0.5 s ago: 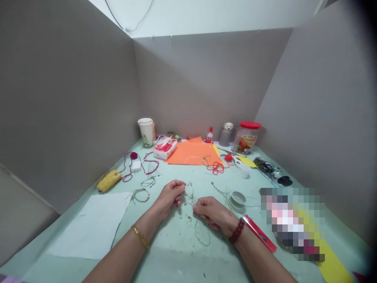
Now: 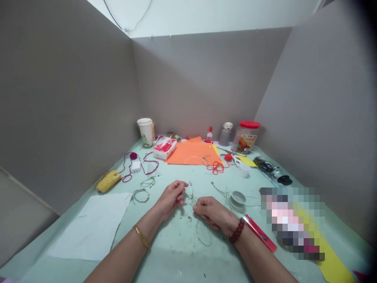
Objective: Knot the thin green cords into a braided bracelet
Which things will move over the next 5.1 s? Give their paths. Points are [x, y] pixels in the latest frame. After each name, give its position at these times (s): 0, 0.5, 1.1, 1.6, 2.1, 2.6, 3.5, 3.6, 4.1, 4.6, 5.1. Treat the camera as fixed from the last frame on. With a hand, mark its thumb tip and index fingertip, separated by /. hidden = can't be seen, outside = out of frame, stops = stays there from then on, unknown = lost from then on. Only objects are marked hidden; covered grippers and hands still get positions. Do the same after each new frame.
left hand: [187, 184]/[187, 187] [186, 198]/[187, 201] [191, 202]/[190, 202] [188, 196]/[190, 200] [187, 198]/[189, 202] [186, 198]/[189, 203] [187, 194]/[192, 197] [188, 195]/[192, 200] [192, 198]/[190, 202] stops
right hand: [193, 208]/[199, 213] [193, 208]/[201, 212] [196, 210]/[200, 213] [196, 211]/[201, 213] [196, 208]/[199, 214] [220, 202]/[220, 212] [195, 206]/[195, 209] [195, 205]/[195, 209] [198, 211]/[198, 217] [200, 197]/[198, 199] [197, 200]/[196, 201]

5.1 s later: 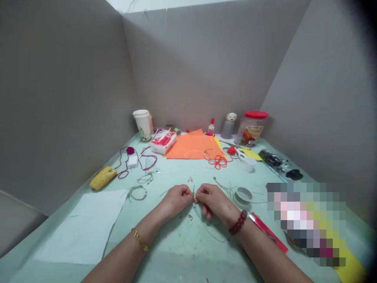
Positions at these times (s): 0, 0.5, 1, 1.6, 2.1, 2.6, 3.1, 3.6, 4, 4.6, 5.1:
left hand: [192, 198]/[190, 200] [194, 196]/[190, 200] [193, 199]/[189, 201] [192, 200]/[188, 202] [192, 200]/[188, 201] [193, 199]/[189, 201] [190, 196]/[191, 198] [192, 197]/[190, 199] [193, 198]/[191, 201] [194, 198]/[193, 203] [198, 204]/[193, 204]
right hand: [199, 198]/[198, 198] [199, 198]/[197, 199] [198, 196]/[198, 199] [197, 193]/[196, 199] [198, 197]/[196, 198] [196, 195]/[194, 199] [196, 195]/[195, 199] [198, 195]/[197, 199] [203, 201]/[204, 206] [198, 195]/[200, 199] [199, 196]/[199, 198]

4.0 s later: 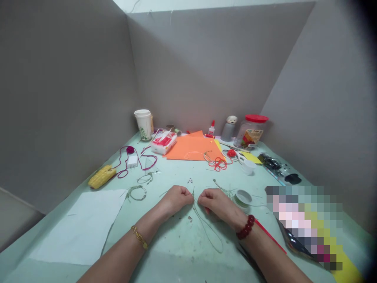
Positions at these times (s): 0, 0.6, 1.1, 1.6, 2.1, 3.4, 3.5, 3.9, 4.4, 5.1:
right hand: [203, 203]/[203, 208] [198, 197]/[200, 201] [199, 198]/[199, 200] [199, 200]/[200, 201] [198, 203]/[199, 207] [198, 204]/[201, 207] [199, 203]/[201, 207] [200, 205]/[200, 205] [200, 205]/[197, 199] [199, 205]/[197, 203]

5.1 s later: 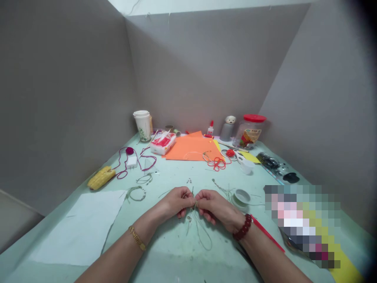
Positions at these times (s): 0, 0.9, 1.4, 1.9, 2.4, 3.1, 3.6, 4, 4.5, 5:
left hand: [199, 200]/[192, 201] [199, 205]/[194, 205] [197, 211]/[194, 207] [198, 209]/[194, 209] [196, 212]/[194, 211] [191, 213]/[194, 211] [195, 212]/[194, 210] [193, 193]/[191, 201] [189, 197]/[188, 201] [193, 201]/[191, 201]
right hand: [198, 204]/[196, 203] [200, 202]/[200, 201] [201, 199]/[202, 200] [203, 192]/[206, 194] [206, 186]/[208, 188] [210, 185]/[207, 187] [196, 194]/[195, 198] [196, 197]/[198, 201] [196, 197]/[199, 201] [200, 194]/[201, 195]

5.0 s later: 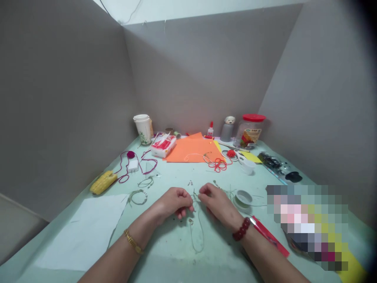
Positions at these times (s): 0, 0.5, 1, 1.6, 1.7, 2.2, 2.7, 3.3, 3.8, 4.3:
left hand: [194, 204]/[192, 203] [195, 201]/[193, 201] [195, 203]/[197, 206] [198, 206]/[194, 209] [198, 206]/[194, 208] [197, 202]/[193, 205] [189, 196]/[188, 198] [188, 198]/[186, 199] [184, 197]/[181, 203] [187, 195]/[181, 203]
right hand: [201, 196]/[202, 197] [195, 208]/[199, 210] [199, 199]/[200, 204] [200, 200]/[198, 204] [200, 198]/[199, 201] [193, 211]/[195, 218] [194, 216]/[195, 222] [194, 216]/[195, 222] [196, 217]/[196, 223] [199, 217]/[202, 222]

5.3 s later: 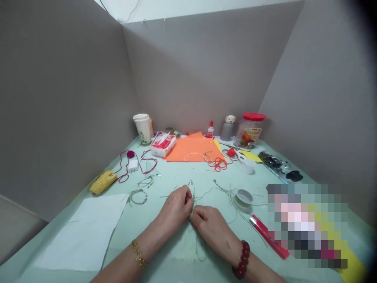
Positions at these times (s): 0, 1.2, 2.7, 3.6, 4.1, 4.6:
right hand: [195, 216]/[202, 225] [198, 199]/[196, 201] [199, 196]/[197, 200] [201, 196]/[198, 199] [201, 197]/[199, 202] [201, 199]/[199, 203]

